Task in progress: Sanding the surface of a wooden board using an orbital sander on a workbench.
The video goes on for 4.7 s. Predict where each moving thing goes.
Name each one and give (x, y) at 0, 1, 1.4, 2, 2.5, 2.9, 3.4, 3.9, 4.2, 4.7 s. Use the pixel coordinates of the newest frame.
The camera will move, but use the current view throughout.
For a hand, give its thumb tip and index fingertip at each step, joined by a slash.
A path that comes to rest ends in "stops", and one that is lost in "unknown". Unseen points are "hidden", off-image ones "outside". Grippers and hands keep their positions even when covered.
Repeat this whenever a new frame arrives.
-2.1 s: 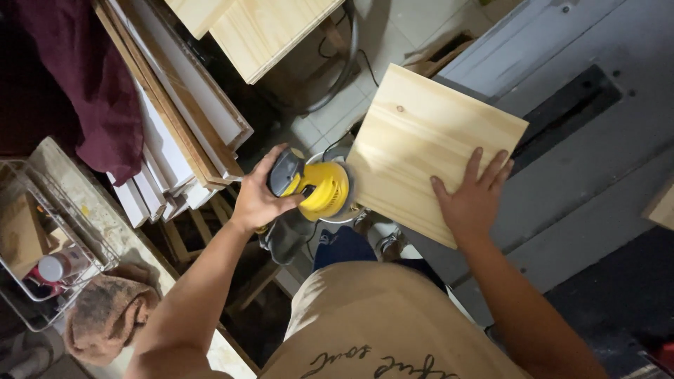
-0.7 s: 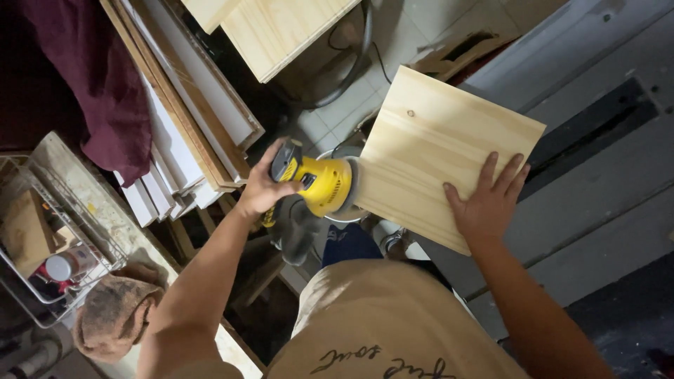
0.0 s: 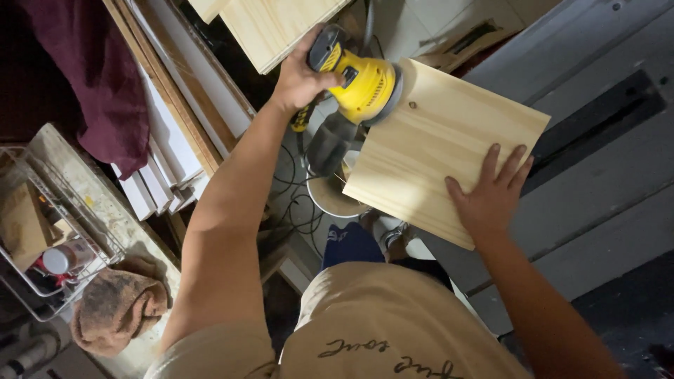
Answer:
yellow orbital sander: (355, 80) (348, 117) (372, 158) (456, 92) (534, 162) (447, 138) (428, 232) (327, 229) (282, 247) (263, 235)
square pine board: (443, 153) (438, 154) (445, 160) (462, 183) (446, 170) (454, 176) (437, 173) (419, 182) (418, 183) (446, 161)
left hand: (353, 81)/(328, 27) (343, 122)/(320, 63) (363, 184)/(385, 125) (454, 105)/(478, 31) (511, 191)/(571, 130) (432, 161)/(456, 94) (418, 263)/(446, 212) (328, 259)/(308, 206) (292, 271)/(254, 226) (275, 255)/(236, 217)
right hand: (445, 177)/(497, 145) (447, 176)/(496, 143) (446, 178)/(495, 144) (438, 206)/(475, 181) (426, 244)/(451, 219) (464, 210)/(469, 203) (475, 156)/(515, 127) (443, 179)/(473, 145) (389, 132)/(404, 101) (472, 80)/(503, 76)

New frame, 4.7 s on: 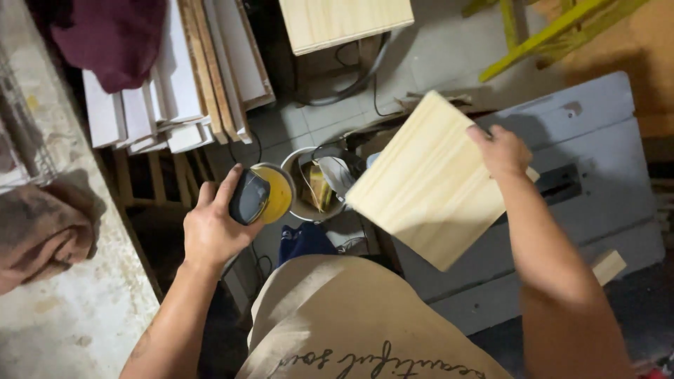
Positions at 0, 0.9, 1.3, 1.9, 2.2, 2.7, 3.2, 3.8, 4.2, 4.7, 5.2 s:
yellow orbital sander: (259, 196) (402, 163) (469, 132) (446, 155) (387, 169) (454, 115) (459, 105) (373, 153) (464, 150) (478, 170) (449, 213)
square pine board: (440, 181) (469, 191) (475, 199) (473, 202) (472, 203) (479, 203) (477, 200) (475, 204) stops
left hand: (263, 221)/(239, 168) (386, 189)/(421, 142) (453, 148)/(498, 105) (427, 172)/(470, 129) (369, 191)/(400, 139) (444, 120)/(483, 74) (455, 105)/(486, 49) (358, 172)/(388, 117) (445, 166)/(491, 128) (458, 186)/(505, 149) (429, 234)/(468, 197)
right hand: (469, 128)/(487, 134) (453, 204)/(493, 195) (451, 203)/(488, 196) (451, 202)/(491, 196) (449, 201)/(488, 195) (454, 201)/(493, 196) (455, 200)/(495, 197) (450, 201)/(492, 197) (452, 202)/(492, 197) (454, 203)/(494, 200) (458, 223)/(495, 224)

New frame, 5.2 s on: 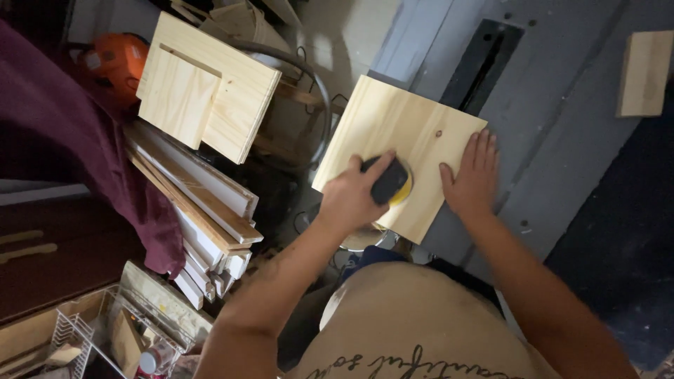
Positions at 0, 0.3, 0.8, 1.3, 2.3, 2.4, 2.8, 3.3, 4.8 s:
yellow orbital sander: (388, 180) (421, 112) (434, 176) (329, 197) (332, 228) (316, 211) (334, 225) (341, 242) (289, 207)
square pine board: (398, 157) (401, 156) (401, 158) (389, 160) (370, 172) (370, 173) (368, 170) (371, 170) (348, 180)
left hand: (387, 209)/(390, 154) (420, 133)/(421, 74) (427, 205)/(445, 144) (332, 218)/(308, 174) (341, 248)/(306, 218) (325, 230)/(288, 202) (345, 245)/(308, 222) (354, 263)/(317, 241) (302, 222)/(264, 196)
right hand: (441, 165)/(475, 135) (445, 185)/(464, 155) (489, 131)/(491, 114) (426, 162)/(437, 128) (405, 175)/(418, 137) (406, 175)/(417, 137) (409, 173)/(423, 133) (424, 168)/(425, 131) (404, 178)/(399, 143)

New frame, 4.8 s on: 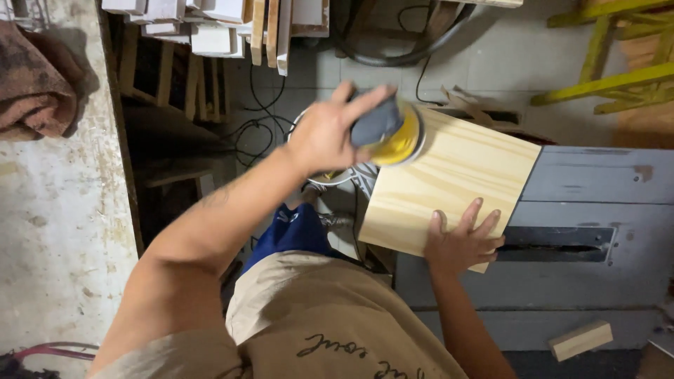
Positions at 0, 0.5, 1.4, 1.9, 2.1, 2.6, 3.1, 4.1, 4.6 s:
yellow orbital sander: (388, 130) (354, 171) (340, 197) (357, 148) (343, 194) (347, 180) (345, 188) (374, 117) (365, 143)
square pine board: (450, 187) (443, 181) (436, 174) (441, 173) (444, 172) (444, 174) (441, 172) (439, 170) (447, 175)
left hand: (371, 151)/(391, 90) (341, 195)/(338, 141) (319, 203)/(312, 160) (336, 152)/(330, 107) (332, 204)/(322, 152) (336, 188)/(323, 138) (331, 201)/(318, 151) (353, 119)/(346, 70) (352, 152)/(343, 91)
right hand: (437, 213)/(480, 202) (440, 216)/(481, 203) (453, 217)/(488, 203) (457, 214)/(492, 205) (456, 214)/(496, 206) (457, 214)/(494, 205) (451, 213)/(492, 205) (447, 211)/(488, 204) (440, 212)/(485, 205)

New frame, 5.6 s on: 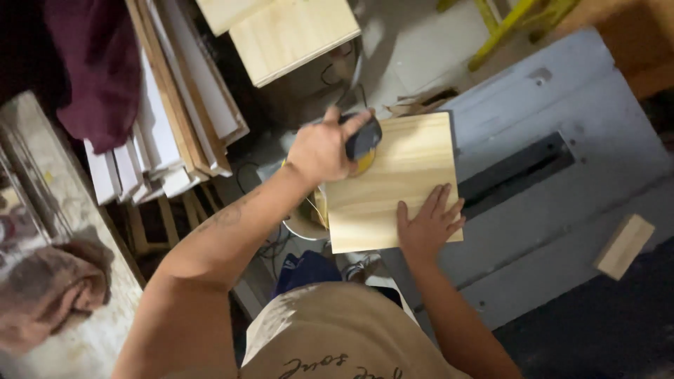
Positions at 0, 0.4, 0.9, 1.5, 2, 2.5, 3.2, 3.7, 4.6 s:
yellow orbital sander: (359, 142) (433, 121) (397, 209) (260, 220) (246, 192) (282, 191) (349, 114) (304, 152) (336, 121)
square pine board: (392, 183) (392, 186) (391, 179) (391, 186) (438, 172) (404, 183) (400, 184) stops
left hand: (351, 165)/(368, 114) (428, 137)/(459, 85) (378, 238)/(417, 195) (264, 251)/(254, 195) (253, 219)/(232, 164) (278, 220)/(274, 165) (345, 134)/(359, 78) (309, 160)/(303, 105) (323, 111)/(323, 82)
right hand: (401, 202)/(439, 188) (439, 215)/(453, 200) (453, 217)/(461, 205) (354, 158)/(373, 129) (492, 136)/(496, 156) (444, 201)/(467, 207) (388, 176)/(413, 148) (390, 179)/(420, 151) (395, 182)/(418, 153)

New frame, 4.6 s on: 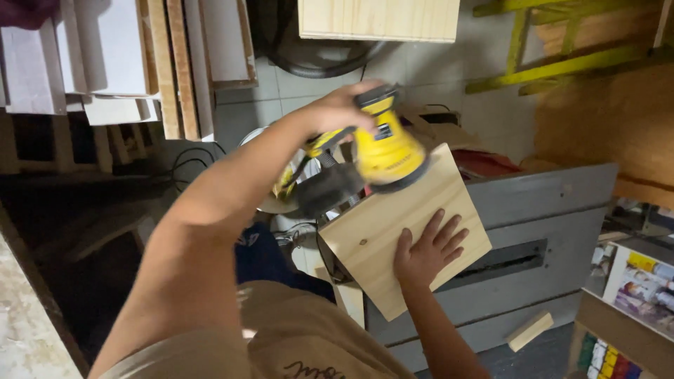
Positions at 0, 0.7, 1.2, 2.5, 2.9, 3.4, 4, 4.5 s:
yellow orbital sander: (384, 145) (327, 177) (346, 184) (453, 284) (385, 259) (381, 322) (242, 270) (215, 253)
square pine board: (409, 230) (407, 226) (409, 225) (396, 218) (402, 224) (401, 223) (405, 220) (411, 238)
left hand: (380, 131)/(389, 87) (317, 165)/(321, 123) (340, 190)/(353, 124) (429, 296)/(483, 271) (362, 277)/(405, 228) (358, 343)/(401, 307) (241, 291)/(220, 240) (218, 277)/(188, 216)
right hand: (406, 229)/(441, 212) (406, 225)/(441, 209) (403, 225)/(440, 207) (400, 277)/(425, 262) (397, 277)/(423, 258) (396, 276)/(420, 258) (376, 287)/(374, 276) (372, 281)/(368, 266)

